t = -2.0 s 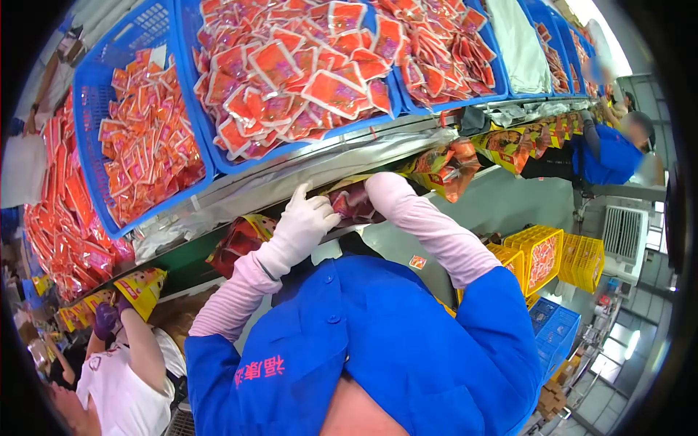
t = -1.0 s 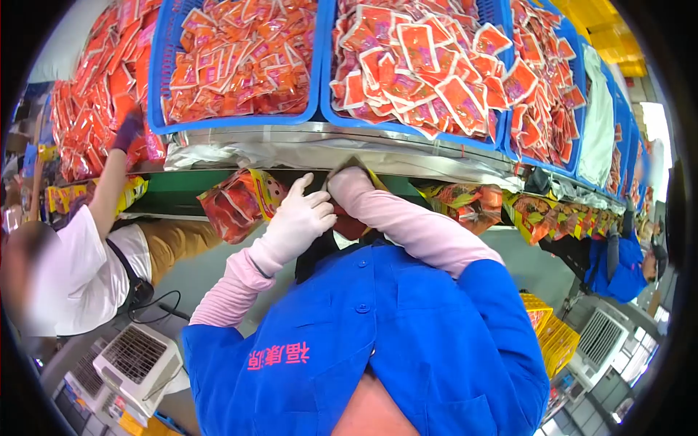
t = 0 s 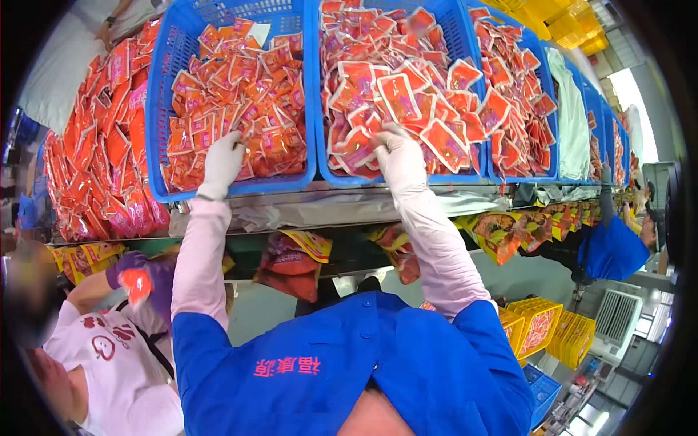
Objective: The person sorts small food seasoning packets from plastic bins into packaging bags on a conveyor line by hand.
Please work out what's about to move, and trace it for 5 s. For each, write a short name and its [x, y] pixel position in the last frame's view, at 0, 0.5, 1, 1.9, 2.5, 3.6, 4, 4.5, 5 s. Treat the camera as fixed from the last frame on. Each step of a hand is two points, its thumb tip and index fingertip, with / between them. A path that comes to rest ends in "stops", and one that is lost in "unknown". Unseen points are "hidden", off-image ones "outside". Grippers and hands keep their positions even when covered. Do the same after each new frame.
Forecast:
yellow-topped snack bag: [398, 251] [391, 267] [244, 254] [244, 254] hidden hidden hidden hidden hidden
yellow-topped snack bag: [496, 234] [496, 234] [345, 262] [441, 257] [245, 276] [245, 276] [245, 276] hidden hidden
yellow-topped snack bag: hidden hidden hidden hidden [443, 248] [400, 252] [360, 264] [336, 269] [336, 269]
yellow-topped snack bag: hidden hidden hidden hidden hidden [454, 238] [454, 238] [454, 238] [380, 246]
small orange seasoning packets: [240, 140] [374, 260] hidden hidden hidden hidden hidden hidden hidden
white-edged red seasoning packets: [376, 140] [411, 244] hidden hidden hidden hidden hidden hidden hidden
white-edged red seasoning packet: hidden hidden [446, 145] [446, 145] [446, 145] [385, 250] hidden hidden hidden
white-edged red seasoning packet: hidden hidden hidden hidden hidden hidden hidden [472, 166] [396, 257]
left hand: [243, 140]/[241, 138] [383, 280]/[385, 264] [323, 250]/[321, 247] [426, 281]/[433, 268] [360, 253]/[359, 246] [373, 272]/[372, 267] [352, 267]/[347, 256] [257, 117]/[259, 116] [386, 277]/[391, 265]
right hand: [377, 143]/[378, 134] [423, 230]/[420, 224] [345, 266]/[343, 260] [468, 251]/[466, 242] [441, 184]/[443, 171] [414, 262]/[411, 261] [365, 254]/[363, 250] [477, 169]/[477, 161] [405, 274]/[405, 271]

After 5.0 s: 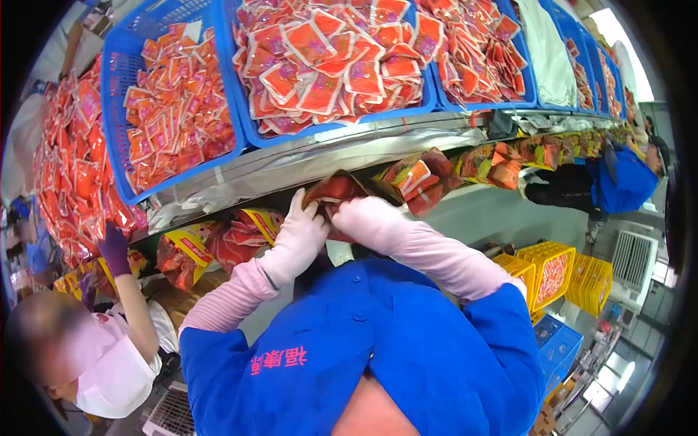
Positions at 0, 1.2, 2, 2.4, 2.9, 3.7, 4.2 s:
yellow-topped snack bag: [336, 202] [176, 242] [176, 242] [176, 242] [176, 242] [176, 242] hidden
yellow-topped snack bag: hidden hidden hidden [336, 193] [346, 227] [260, 227] [260, 227]
yellow-topped snack bag: hidden hidden hidden hidden [457, 177] [457, 177] [378, 207]
white-edged red seasoning packet: hidden hidden hidden [309, 85] [356, 195] hidden hidden
small orange seasoning packets: hidden hidden hidden [204, 123] [329, 211] [230, 193] hidden
white-edged red seasoning packet: hidden hidden hidden hidden hidden [313, 96] [370, 193]
left hand: [330, 233]/[332, 218] [249, 194]/[251, 180] [217, 137]/[213, 137] [209, 129]/[210, 126] [326, 222]/[321, 213] [228, 202]/[220, 180] [368, 228]/[369, 209]
right hand: [353, 227]/[353, 223] [328, 97]/[334, 97] [266, 146]/[263, 139] [316, 78]/[318, 80] [370, 195]/[376, 194] [316, 115]/[318, 111] [393, 206]/[382, 192]

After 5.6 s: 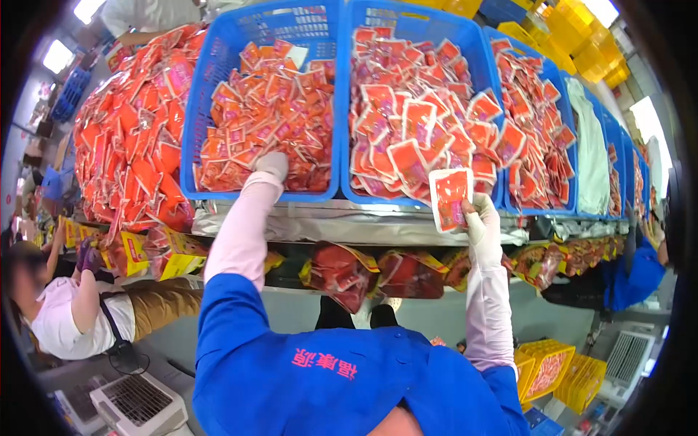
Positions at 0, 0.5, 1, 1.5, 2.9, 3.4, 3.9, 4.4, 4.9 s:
yellow-topped snack bag: [412, 275] [382, 293] [334, 275] [305, 272] hidden hidden hidden hidden hidden
yellow-topped snack bag: hidden hidden hidden hidden [403, 283] [403, 283] [347, 276] [353, 277] [353, 277]
yellow-topped snack bag: hidden hidden hidden hidden hidden hidden [437, 269] [437, 269] [371, 276]
white-edged red seasoning packet: [450, 198] [390, 282] hidden hidden hidden hidden hidden hidden hidden
small orange seasoning packets: hidden hidden hidden hidden [277, 152] [391, 268] [362, 279] [331, 290] hidden
white-edged red seasoning packet: hidden hidden hidden hidden [409, 133] [442, 242] hidden hidden hidden
left hand: [280, 160]/[279, 158] [377, 311]/[370, 275] [328, 301]/[325, 294] [291, 149]/[290, 145] [272, 150]/[271, 143] [379, 272]/[373, 265] [335, 316]/[331, 309] [326, 290]/[335, 273] [359, 296]/[358, 292]
right hand: [463, 202]/[463, 199] [397, 286]/[393, 274] [337, 276]/[340, 275] [419, 171]/[421, 168] [391, 159]/[394, 156] [452, 242]/[449, 242] [347, 292]/[350, 289] [450, 182]/[465, 161] [384, 285]/[380, 279]

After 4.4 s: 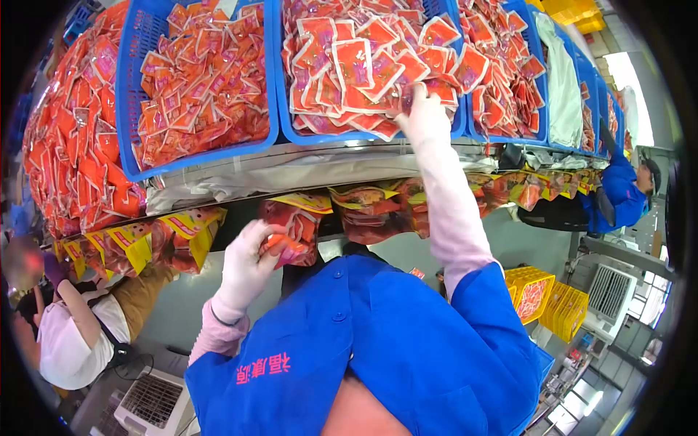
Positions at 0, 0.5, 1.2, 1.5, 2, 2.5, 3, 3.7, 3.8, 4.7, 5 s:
yellow-topped snack bag: [369, 213] [333, 223] [189, 233] [189, 233] [189, 233] hidden hidden hidden hidden hidden hidden
yellow-topped snack bag: hidden hidden [343, 219] [343, 219] [297, 222] [237, 230] [237, 230] hidden hidden hidden hidden
yellow-topped snack bag: hidden hidden hidden [320, 207] [320, 207] [320, 207] [308, 216] [251, 225] stops
white-edged red seasoning packet: hidden hidden [346, 75] [379, 116] hidden hidden hidden hidden hidden hidden hidden
small orange seasoning packet: hidden hidden [213, 114] [313, 213] hidden hidden hidden hidden hidden hidden hidden
white-edged red seasoning packet: hidden hidden hidden hidden hidden hidden hidden [362, 90] [376, 94] hidden hidden
left hand: [278, 248]/[284, 228] [320, 244]/[318, 240] [214, 117]/[214, 120] [284, 216]/[299, 210] [289, 252]/[286, 250] [222, 125]/[218, 122] [307, 262]/[290, 228] [237, 121]/[227, 120] [223, 122]/[222, 122] [197, 95]/[179, 87] [217, 117]/[214, 109]
right hand: [405, 110]/[420, 86] [344, 229]/[340, 223] [358, 109]/[363, 100] [370, 137]/[358, 137] [303, 226]/[304, 221] [344, 82]/[355, 81] [303, 246]/[300, 242] [370, 81]/[371, 73] [380, 90]/[378, 83] [392, 102]/[413, 89] [363, 107]/[369, 98]

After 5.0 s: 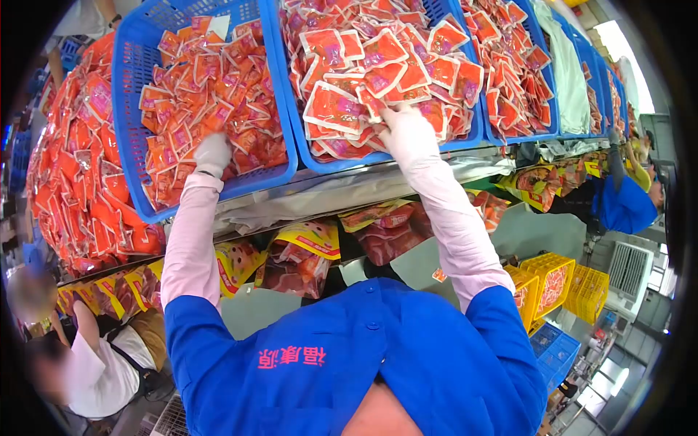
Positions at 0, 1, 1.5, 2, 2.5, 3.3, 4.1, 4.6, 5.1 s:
yellow-topped snack bag: [387, 229] [387, 229] [262, 273] [255, 281] [255, 281] [212, 268] [211, 315] stops
yellow-topped snack bag: hidden [394, 234] [394, 234] [394, 234] [304, 253] [282, 245] [360, 256] [336, 240] [299, 245]
small orange seasoning packets: [221, 136] [266, 232] [245, 258] [227, 281] hidden hidden hidden hidden hidden
white-edged red seasoning packet: [380, 109] [377, 199] hidden hidden hidden hidden hidden hidden hidden
left hand: [227, 148]/[222, 139] [240, 252]/[244, 246] [260, 288]/[260, 275] [219, 295]/[218, 283] [309, 292]/[307, 285] [193, 255]/[202, 246] [247, 166]/[254, 142] [340, 255]/[336, 253] [304, 271]/[301, 264]
right hand: [383, 128]/[388, 117] [383, 193]/[357, 179] [284, 276]/[291, 269] [372, 126]/[386, 107] [323, 271]/[324, 264] [287, 261]/[289, 255] [396, 241]/[392, 238] [365, 269]/[365, 269] [331, 278]/[334, 275]

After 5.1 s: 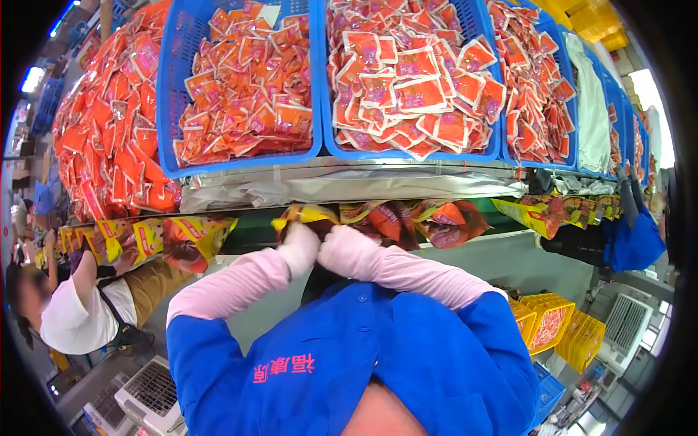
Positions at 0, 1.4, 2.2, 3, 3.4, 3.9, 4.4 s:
yellow-topped snack bag: [308, 223] [226, 238] [226, 238] hidden hidden hidden hidden
yellow-topped snack bag: [449, 222] [449, 222] [310, 228] [258, 231] [258, 231] [258, 231] hidden
yellow-topped snack bag: hidden [488, 219] [488, 219] [488, 219] [378, 223] [365, 226] [326, 233]
white-edged red seasoning packet: hidden hidden hidden hidden [449, 128] [449, 128] [415, 130]
left hand: [308, 252]/[306, 245] [302, 233]/[306, 224] [244, 210]/[249, 199] [290, 133]/[286, 122] [281, 111]/[281, 108] [362, 252]/[362, 248] [319, 148]/[322, 146]
right hand: [332, 260]/[335, 258] [308, 264]/[310, 262] [283, 239]/[284, 228] [394, 154]/[395, 150] [389, 236]/[389, 235] [389, 263]/[392, 261] [424, 123]/[430, 124]

